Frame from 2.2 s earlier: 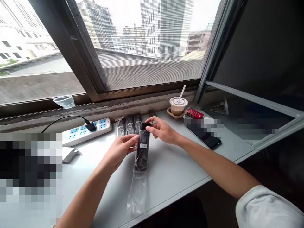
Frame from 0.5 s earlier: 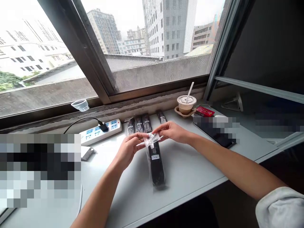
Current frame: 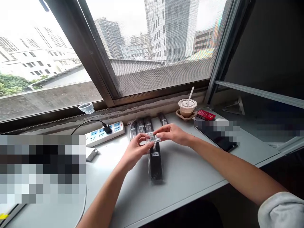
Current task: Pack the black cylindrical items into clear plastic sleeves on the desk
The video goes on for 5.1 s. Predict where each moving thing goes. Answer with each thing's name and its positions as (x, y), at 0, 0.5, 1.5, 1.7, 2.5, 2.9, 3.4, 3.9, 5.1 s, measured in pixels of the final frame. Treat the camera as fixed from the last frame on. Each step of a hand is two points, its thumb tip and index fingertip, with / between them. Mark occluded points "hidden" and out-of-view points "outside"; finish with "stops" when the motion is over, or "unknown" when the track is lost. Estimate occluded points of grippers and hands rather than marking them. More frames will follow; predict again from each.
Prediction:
black remote control: (155, 160) (155, 138) (157, 122) stops
clear plastic sleeve: (155, 158) (156, 136) (160, 120) stops
black remote control: (149, 124) (149, 124) (149, 124) (149, 120) (149, 128) (149, 134) (155, 133) (163, 125) (156, 136)
clear plastic sleeve: (149, 124) (149, 124) (149, 124) (149, 120) (140, 123) (132, 125) (141, 140) (148, 149) (150, 152)
left hand: (155, 142)/(150, 139) (155, 126)/(152, 124) (154, 132)/(149, 132) (154, 132)/(149, 131) unknown
right hand: (156, 136)/(153, 135) (164, 119)/(161, 120) (160, 140)/(156, 139) (161, 138)/(157, 139) (163, 119)/(155, 128) (158, 137)/(154, 134) (161, 131)/(162, 129) (161, 126)/(160, 121) (157, 143)/(152, 133)

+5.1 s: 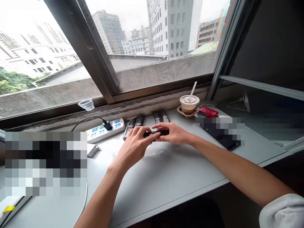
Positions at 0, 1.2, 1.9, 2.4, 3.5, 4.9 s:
black remote control: (156, 132) (144, 131) (144, 131) (152, 133) (164, 131) (157, 145)
clear plastic sleeve: (153, 148) (153, 148) (153, 148) (153, 148) (146, 147) (158, 176)
left hand: (147, 140)/(160, 133) (135, 138)/(138, 129) (134, 138)/(137, 128) (146, 140)/(152, 130) (148, 155)/(152, 140) (154, 134)/(154, 137)
right hand: (157, 140)/(151, 129) (162, 131)/(157, 122) (161, 129)/(158, 121) (158, 126)/(159, 130) (162, 132)/(165, 112) (158, 130)/(157, 125)

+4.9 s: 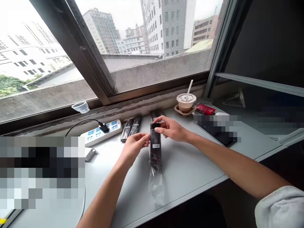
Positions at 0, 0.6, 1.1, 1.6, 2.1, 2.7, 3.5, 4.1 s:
black remote control: (155, 146) (151, 170) (150, 166) (156, 160) (157, 159) (158, 163) (158, 162) (156, 158)
clear plastic sleeve: (156, 179) (151, 174) (150, 167) (156, 162) (157, 160) (157, 161) (158, 161) (156, 157)
left hand: (151, 135)/(151, 138) (152, 136)/(149, 135) (149, 133)/(145, 129) (145, 134)/(147, 134) (149, 134)/(146, 130) (147, 132)/(147, 132) (145, 136)/(148, 136) (154, 140)/(149, 135)
right hand: (155, 130)/(154, 125) (154, 133)/(155, 130) (154, 135)/(151, 140) (155, 133)/(152, 131) (156, 135)/(156, 133) (153, 133)/(151, 138) (155, 132)/(153, 132) (158, 131)/(154, 132)

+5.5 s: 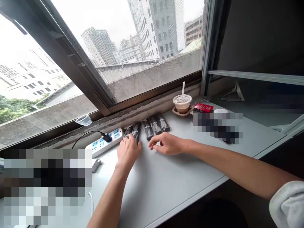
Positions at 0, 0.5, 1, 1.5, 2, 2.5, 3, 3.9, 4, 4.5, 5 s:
black remote control: (136, 131) (124, 129) (133, 130) (144, 135) (150, 140) (159, 127) (148, 131) (149, 139) (149, 140) (140, 137) (144, 137)
clear plastic sleeve: (136, 131) (125, 129) (135, 131) (122, 132) (137, 147) (145, 153) (146, 160) stops
left hand: (139, 141)/(133, 139) (124, 131)/(120, 127) (113, 121)/(114, 117) (104, 126)/(97, 117) (137, 153)/(139, 143) (146, 161)/(147, 147) (150, 155)/(149, 143) (146, 147)/(149, 134) (145, 147)/(146, 134) (135, 145)/(136, 135) (137, 145)/(138, 136)
right hand: (155, 148)/(149, 149) (151, 149)/(148, 141) (155, 123)/(151, 133) (154, 138)/(150, 135) (157, 141)/(157, 136) (157, 124)/(159, 121) (155, 137)/(153, 131) (152, 143)/(151, 135) (153, 142)/(153, 136) (158, 134)/(157, 135) (160, 136)/(153, 129)

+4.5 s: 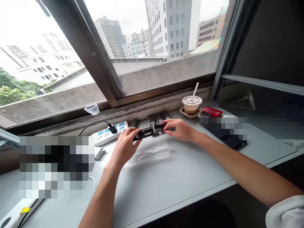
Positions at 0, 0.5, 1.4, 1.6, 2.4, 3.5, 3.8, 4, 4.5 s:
black remote control: (148, 132) (152, 132) (160, 140) (161, 140) (168, 131) (161, 140) (162, 147) (160, 163) (160, 172)
clear plastic sleeve: (153, 154) (153, 154) (153, 154) (153, 154) (154, 148) (158, 178) (162, 177) (159, 174) (160, 176)
left hand: (141, 139)/(143, 130) (143, 139)/(144, 130) (157, 146)/(161, 137) (159, 147)/(162, 139) (152, 157)/(155, 142) (159, 138)/(159, 141) (158, 136)/(157, 141) (158, 136)/(157, 141) (161, 140)/(161, 145)
right hand: (165, 132)/(164, 132) (166, 134)/(161, 126) (162, 134)/(163, 134) (162, 136)/(160, 135) (166, 133)/(169, 111) (160, 132)/(159, 121) (160, 135)/(158, 128) (160, 137)/(160, 139) (161, 139)/(164, 136)

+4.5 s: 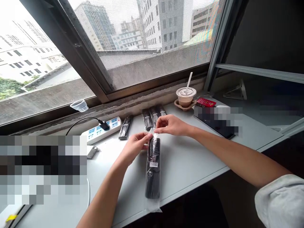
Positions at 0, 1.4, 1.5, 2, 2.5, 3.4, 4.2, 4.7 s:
black remote control: (153, 167) (152, 158) (154, 160) (147, 146) (142, 121) (142, 118) stops
clear plastic sleeve: (153, 171) (152, 158) (154, 159) (147, 145) (142, 121) (142, 118) stops
black remote control: (125, 127) (125, 127) (125, 127) (125, 127) (125, 127) (129, 122) (149, 124) (153, 130)
clear plastic sleeve: (125, 127) (125, 127) (125, 127) (125, 127) (125, 127) (128, 122) (126, 120) (140, 136)
left hand: (154, 134)/(155, 140) (147, 134)/(148, 132) (146, 134)/(147, 134) (144, 130)/(140, 126) (137, 115)/(135, 112) (126, 130)/(118, 125) (99, 114)/(98, 108) (142, 141)/(144, 129)
right hand: (155, 133)/(158, 130) (154, 132)/(151, 131) (156, 131)/(153, 132) (156, 125)/(153, 125) (155, 128)/(152, 128) (156, 135)/(153, 134) (155, 125)/(152, 126) (156, 131)/(157, 127)

